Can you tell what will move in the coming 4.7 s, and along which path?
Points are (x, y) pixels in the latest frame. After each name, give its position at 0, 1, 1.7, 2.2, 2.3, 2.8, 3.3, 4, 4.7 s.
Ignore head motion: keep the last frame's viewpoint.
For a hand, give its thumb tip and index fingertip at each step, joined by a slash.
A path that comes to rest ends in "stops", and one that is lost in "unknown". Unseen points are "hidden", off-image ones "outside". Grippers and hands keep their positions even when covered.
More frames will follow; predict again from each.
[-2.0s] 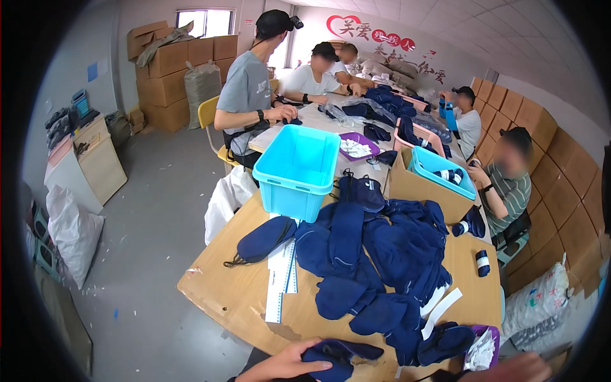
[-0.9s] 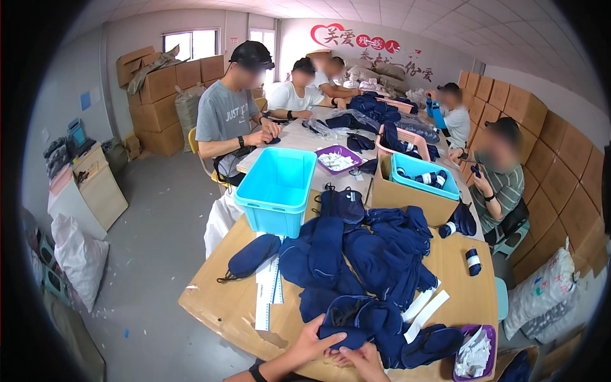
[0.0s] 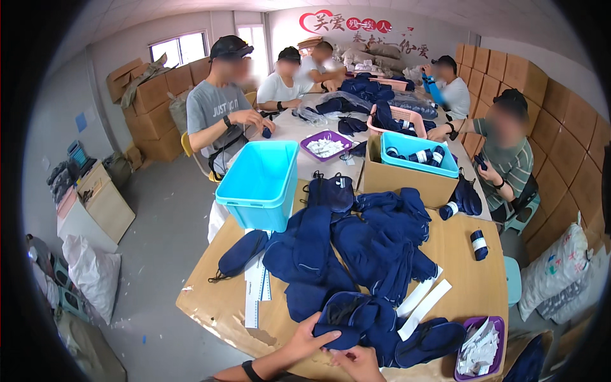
navy eye mask with black straps: (340, 315) (336, 316) (346, 319) (353, 324) (353, 329) (358, 332) (357, 339) (355, 332) (346, 337)
rolled navy socks: (336, 336) (330, 338) (337, 340) (346, 348) (345, 349) (353, 337) (356, 338) (344, 343) (332, 348)
left hand: (340, 333)/(335, 323) (331, 332)/(333, 322) (339, 336)/(342, 329) (349, 338)/(350, 333) (346, 336)/(350, 332) (345, 346)/(348, 341) (346, 353)/(350, 335) (339, 352)/(340, 320) (328, 354)/(332, 344)
right hand: (334, 351)/(338, 353) (335, 354)/(340, 352) (348, 354)/(356, 350) (348, 354)/(352, 340) (347, 353)/(352, 339) (356, 345)/(363, 333) (356, 347)/(364, 334) (343, 353)/(349, 337) (337, 356)/(340, 341)

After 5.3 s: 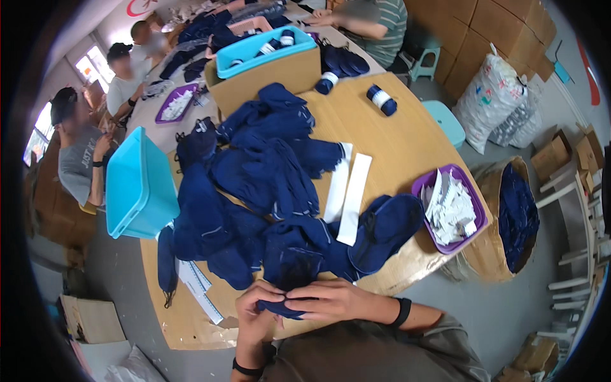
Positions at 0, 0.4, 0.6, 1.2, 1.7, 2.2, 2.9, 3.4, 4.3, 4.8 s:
navy eye mask with black straps: (289, 279) (299, 283) (297, 283) (297, 278) (296, 279) (303, 278) (274, 291) (266, 303) (272, 303) (276, 302)
rolled navy socks: (283, 307) (299, 309) (302, 311) (304, 302) (303, 302) (324, 270) (328, 275) (326, 278) (312, 288) (310, 283)
left hand: (279, 302)/(280, 296) (293, 311)/(290, 300) (297, 312)/(294, 302) (301, 307)/(302, 298) (291, 306)/(284, 292) (311, 311)/(302, 300) (262, 327)/(262, 318) (282, 346)/(273, 335) (261, 316)/(252, 302) (267, 316)/(263, 303)
right hand: (302, 312)/(290, 301) (310, 315)/(302, 302) (315, 314)/(305, 301) (314, 308)/(305, 302) (313, 306)/(311, 294) (326, 282)/(329, 265) (328, 287)/(333, 265) (328, 290)/(330, 266) (317, 296)/(314, 276) (315, 290)/(312, 275)

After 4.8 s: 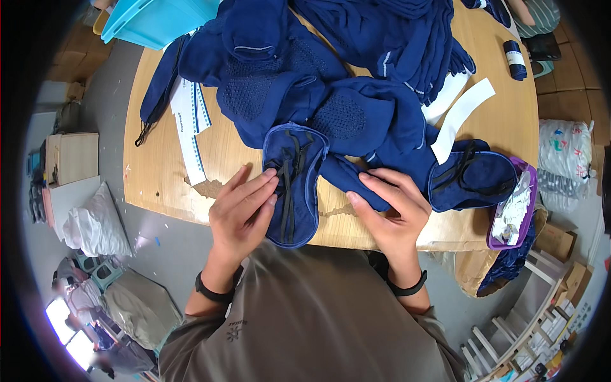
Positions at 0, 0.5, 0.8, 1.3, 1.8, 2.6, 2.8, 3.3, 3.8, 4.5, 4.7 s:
navy eye mask with black straps: (294, 185) (294, 184) (294, 184) (295, 183) (298, 180) (297, 173) (298, 171) (299, 170) (298, 164) (297, 160) (295, 159)
left hand: (268, 197)/(273, 179) (260, 195)/(264, 182) (259, 189)/(265, 178) (274, 199)/(280, 190) (295, 219)/(305, 218) (306, 232)/(306, 221) (300, 226)/(305, 217) (297, 221)/(300, 215) (292, 213)/(295, 211) (292, 208)/(297, 205) (292, 207)/(296, 205)

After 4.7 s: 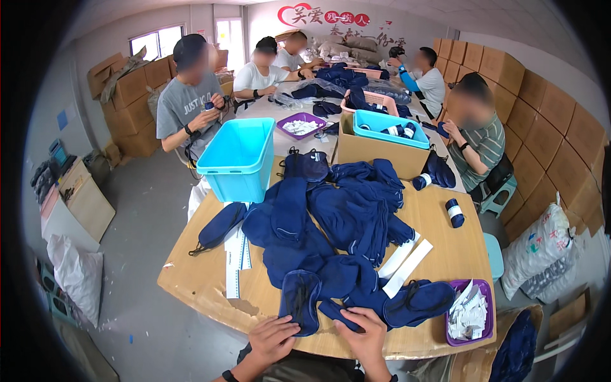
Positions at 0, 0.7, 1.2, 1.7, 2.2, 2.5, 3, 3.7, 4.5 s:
rolled navy socks: (340, 316) (343, 316) (345, 315) (344, 318) (348, 316) (342, 315) (348, 316) (346, 318) (308, 315)
right hand: (338, 322)/(345, 311) (340, 322)/(347, 311) (342, 323)/(349, 313) (342, 326)/(350, 315) (344, 323)/(353, 313) (340, 323)/(349, 314) (344, 323)/(352, 314) (347, 329)/(355, 319) (315, 325)/(316, 317)

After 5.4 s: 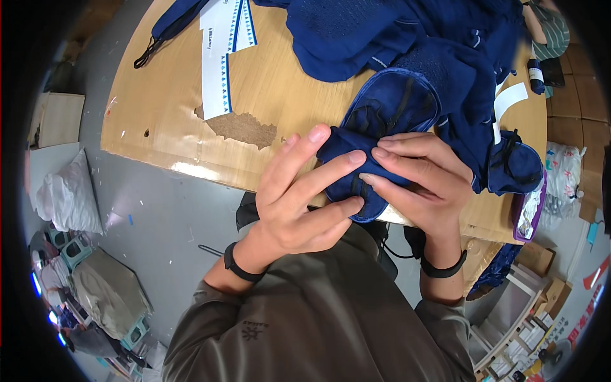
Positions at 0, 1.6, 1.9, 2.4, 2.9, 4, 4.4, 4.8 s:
navy eye mask with black straps: (379, 134) (403, 119) (406, 118) (384, 126) (402, 130) (409, 136) stops
rolled navy socks: (361, 159) hidden hidden (369, 166) (384, 172) (385, 175) (390, 175) (392, 172)
left hand: (344, 200)/(350, 202) (383, 180)/(381, 173) (374, 167)/(372, 160) (361, 177)/(362, 172) (365, 181)/(371, 174) (361, 187)/(365, 180) (366, 186)/(371, 175) (372, 182)/(375, 170)
right hand: (371, 175)/(379, 153) (398, 185)/(399, 149) (392, 175)/(394, 154) (378, 180)/(385, 167) (383, 187)/(394, 176) (381, 192)/(397, 183) (383, 194)/(399, 184) (390, 189)/(402, 181)

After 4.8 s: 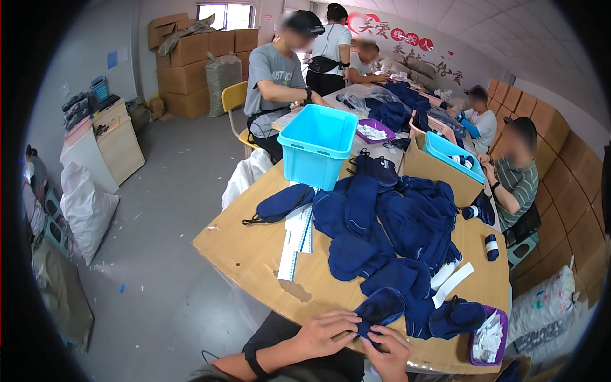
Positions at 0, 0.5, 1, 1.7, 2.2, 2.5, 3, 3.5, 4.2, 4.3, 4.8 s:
rolled navy socks: (366, 329) (366, 330) (370, 329) (376, 326) (375, 322) (377, 321) (376, 325) (375, 331) (378, 333) stops
left hand: (353, 333)/(356, 326) (355, 332)/(359, 325) (361, 328)/(365, 320) (366, 325)/(368, 317) (370, 319)/(372, 313) (374, 318)/(374, 310) (374, 326)/(376, 315) (365, 336)/(373, 324) stops
right hand: (364, 339)/(371, 334) (363, 341)/(374, 337) (369, 334)/(379, 332) (373, 332)/(384, 329) (381, 322)/(388, 323) (383, 320)/(389, 323) (384, 326)/(389, 331) (377, 333)/(387, 329) (385, 338)/(384, 323) stops

